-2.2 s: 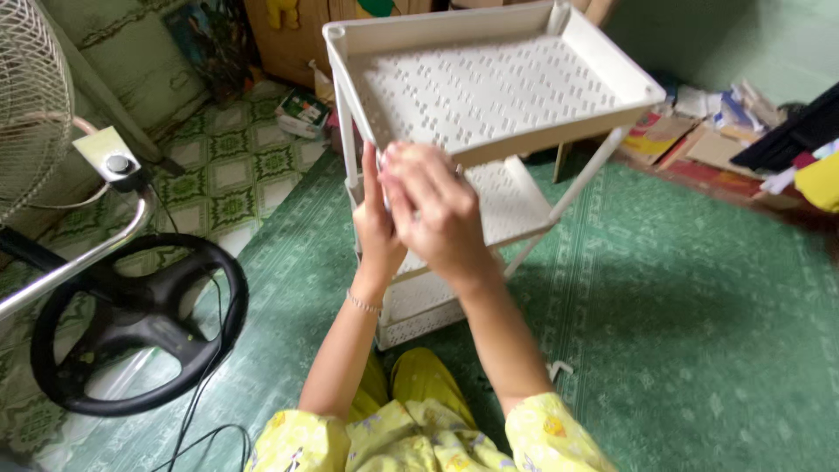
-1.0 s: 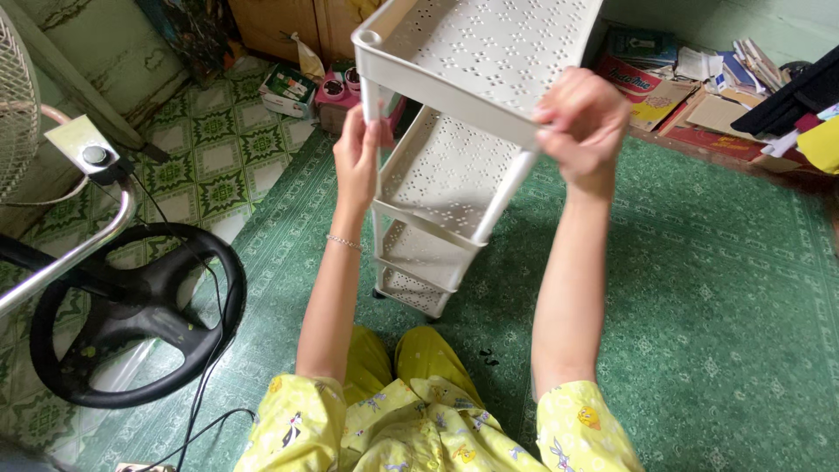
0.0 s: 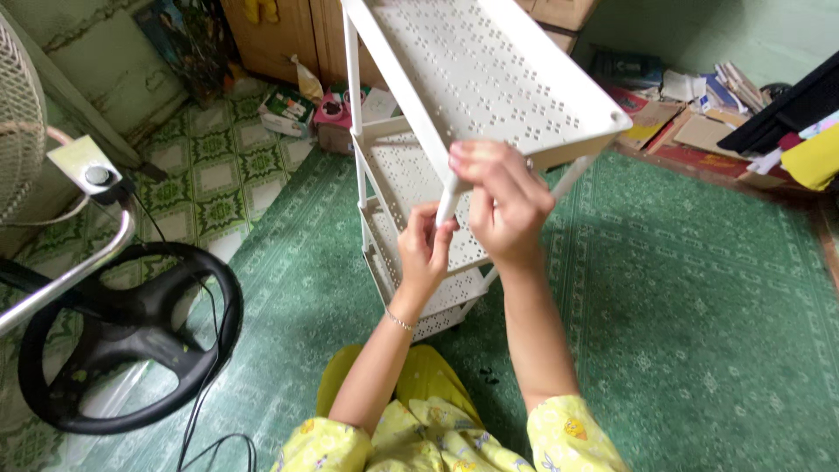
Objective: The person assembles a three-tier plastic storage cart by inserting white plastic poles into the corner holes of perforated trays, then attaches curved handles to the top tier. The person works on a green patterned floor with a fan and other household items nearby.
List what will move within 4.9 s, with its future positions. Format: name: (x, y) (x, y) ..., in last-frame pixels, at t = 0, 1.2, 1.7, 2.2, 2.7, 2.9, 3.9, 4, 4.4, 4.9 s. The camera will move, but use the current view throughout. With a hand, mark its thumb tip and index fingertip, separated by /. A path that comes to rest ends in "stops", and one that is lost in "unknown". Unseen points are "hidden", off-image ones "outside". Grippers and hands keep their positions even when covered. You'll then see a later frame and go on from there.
white plastic tiered storage cart: (439, 170) (440, 179) (444, 183) (446, 184) (438, 188) (435, 187) (448, 175) (444, 174) (449, 184) (459, 213)
left hand: (450, 218)/(443, 209) (392, 213)/(392, 207) (343, 202)/(312, 179) (368, 192)/(371, 178) (371, 196)/(370, 174) (372, 197)/(371, 174) (364, 191)/(368, 182) (364, 190)/(367, 182) (367, 187)/(370, 182) (369, 202)/(361, 177)
right hand: (480, 156)/(456, 162) (531, 156)/(545, 139) (606, 143)/(594, 137) (532, 137)/(508, 121) (385, 138)/(345, 122) (360, 142)/(340, 122) (430, 139)/(427, 130) (430, 140)/(430, 130) (455, 166)/(465, 132) (582, 296)/(584, 281)

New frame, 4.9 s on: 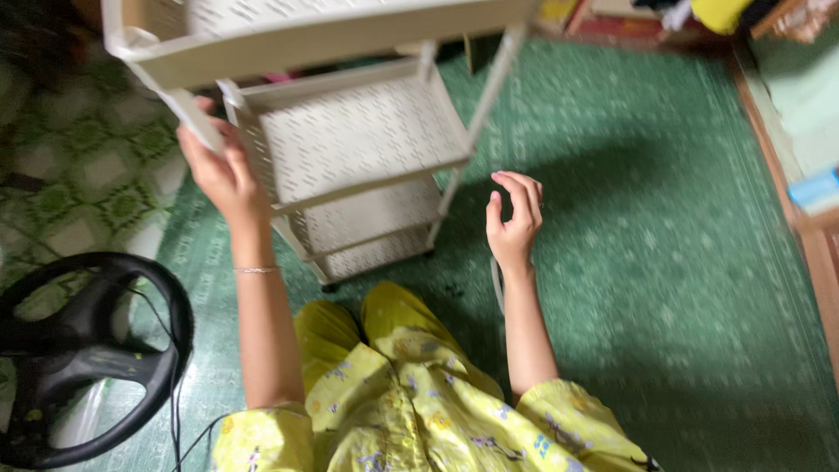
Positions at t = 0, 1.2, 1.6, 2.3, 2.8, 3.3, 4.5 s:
white plastic tiered storage cart: (347, 131) (365, 131) stops
white curved plastic handle: (497, 283) (507, 296) (496, 313) (536, 201) (633, 77) outside outside
left hand: (231, 142)/(208, 113) (472, 322)/(484, 296) (469, 313)/(477, 286) (492, 220)/(510, 182) (404, 194)/(427, 175) (292, 136)/(302, 127) outside
right hand: (498, 193)/(496, 177) (513, 334)/(516, 314) (498, 339)/(507, 336) (537, 230)/(549, 208) (613, 119)/(645, 73) (605, 31)/outside (355, 22)/outside

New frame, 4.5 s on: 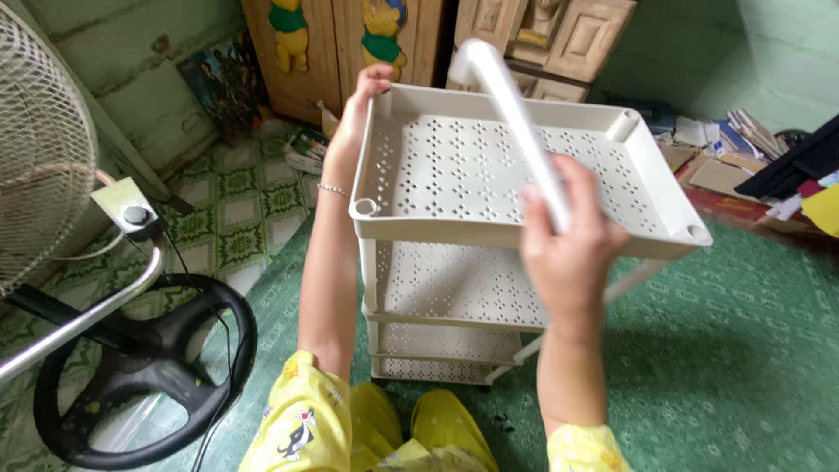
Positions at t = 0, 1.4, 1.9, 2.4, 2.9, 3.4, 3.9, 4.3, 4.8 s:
white curved plastic handle: (522, 131) (290, 172) (659, 145) (685, 123) (685, 125) (662, 126) (667, 129) (657, 125) (659, 153)
left hand: (383, 83)/(391, 72) (369, 79)/(384, 93) (352, 64)/(357, 53) (597, 230)/(556, 204) (596, 239)/(553, 227) stops
right hand: (531, 183)/(539, 161) (340, 227)/(346, 195) (647, 195)/(679, 143) (688, 141)/(701, 105) (684, 133)/(688, 102) (659, 134)/(664, 103) (664, 140)/(670, 110) (657, 149)/(666, 114) (597, 115)/(626, 68)

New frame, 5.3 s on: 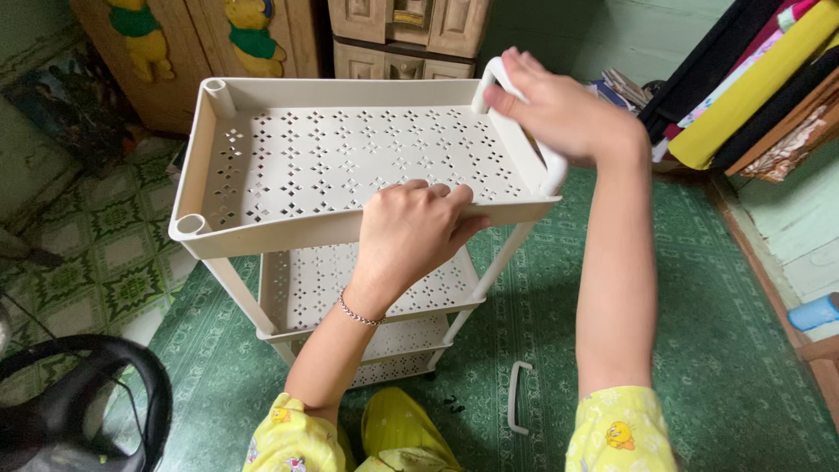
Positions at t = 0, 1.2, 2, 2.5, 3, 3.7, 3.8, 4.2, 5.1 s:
white plastic tiered storage cart: (361, 243) (411, 327) (411, 327) (411, 327) (411, 327) (411, 327) (411, 327) (383, 255) (394, 249)
white curved plastic handle: (535, 121) hidden hidden hidden hidden (577, 127) stops
white curved plastic handle: (513, 397) (513, 397) (555, 418) (539, 465) (549, 383) (536, 301) (525, 268) (276, 94) (191, 73)
left hand: (490, 223)/(448, 219) (580, 329)/(587, 303) (515, 452)/(514, 423) (512, 450)/(510, 423) (522, 416)/(524, 391) (280, 332)/(234, 335) (231, 302)/(151, 291) (211, 284)/(182, 211) (220, 280)/(190, 211)
right hand: (485, 104)/(514, 52) (630, 319)/(620, 306) (543, 457)/(566, 429) outside (563, 418)/(557, 404) (579, 367)/(581, 317) (569, 343)/(572, 288) (321, 144)/(286, 77) (174, 100)/(176, 61)

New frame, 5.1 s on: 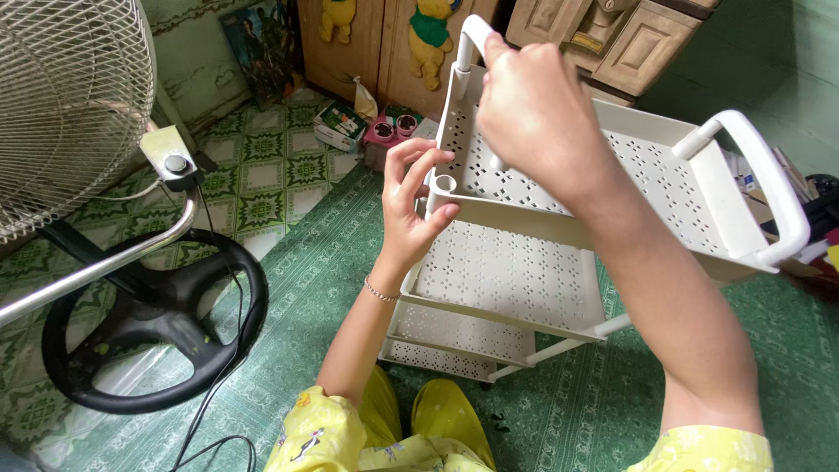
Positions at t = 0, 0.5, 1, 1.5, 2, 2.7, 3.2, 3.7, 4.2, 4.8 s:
white plastic tiered storage cart: (518, 243) (514, 243) (511, 239) (511, 241) (507, 243) (503, 236) (497, 234) stops
white curved plastic handle: (490, 59) (480, 88) (453, 91) (449, 95) (446, 98) (445, 82) (436, 93) (423, 102) (424, 106) (423, 110)
left hand: (463, 205)/(449, 153) (467, 211)/(452, 155) (464, 205)/(439, 145) (454, 207)/(418, 137) (477, 204)/(441, 111) (473, 187)/(444, 114) (438, 150)/(429, 93) (433, 28)/(470, 47) (437, 32)/(459, 40) (416, 43)/(441, 57)
right hand: (495, 75)/(494, 49) (472, 98)/(475, 49) (442, 79)/(458, 75) (434, 72)/(458, 47) (523, 79)/(442, 62) (501, 40)/(443, 14) (476, 52)/(444, 31) (461, 54)/(451, 55) (485, 61)/(438, 8) (501, 230)/(512, 209)

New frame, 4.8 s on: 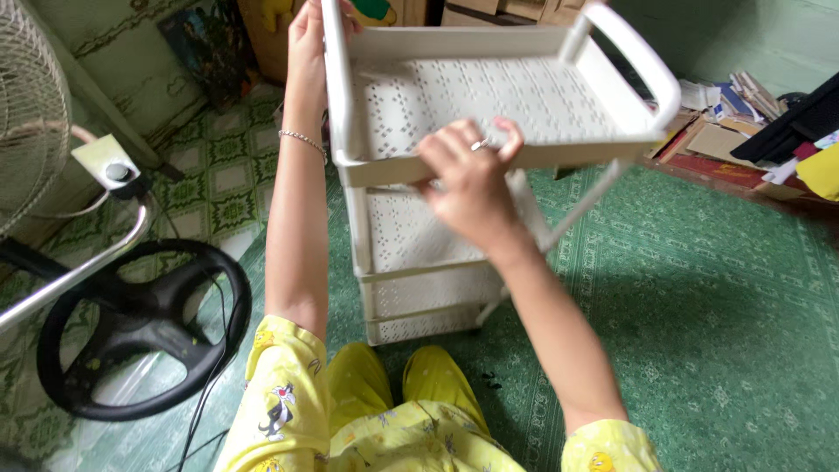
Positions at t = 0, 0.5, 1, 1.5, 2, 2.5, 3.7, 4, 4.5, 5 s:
white plastic tiered storage cart: (446, 197) (427, 205) (436, 212) (423, 216) (428, 196) (435, 195) (448, 195) (454, 204) stops
white curved plastic handle: (337, 72) (337, 72) (337, 72) (494, 95) (496, 116) (467, 106) (419, 93) stops
left hand: (313, 4)/(345, 16) (308, 51)/(333, 35) (412, 158)/(342, 76) (415, 169)/(328, 63) (423, 171)/(354, 62) (428, 169)/(383, 93) (360, 97)/(326, 29) (344, 115)/(330, 43) (391, 214)/(396, 203) (349, 166)/(367, 170)
right hand: (414, 175)/(415, 151) (515, 148)/(508, 141) (616, 103)/(579, 68) (358, 106)/(359, 74) (381, 105)/(376, 103) (532, 107)/(515, 103) (511, 148)/(514, 133) (474, 158)/(478, 147) (490, 133)/(499, 111) (513, 146)/(503, 118)

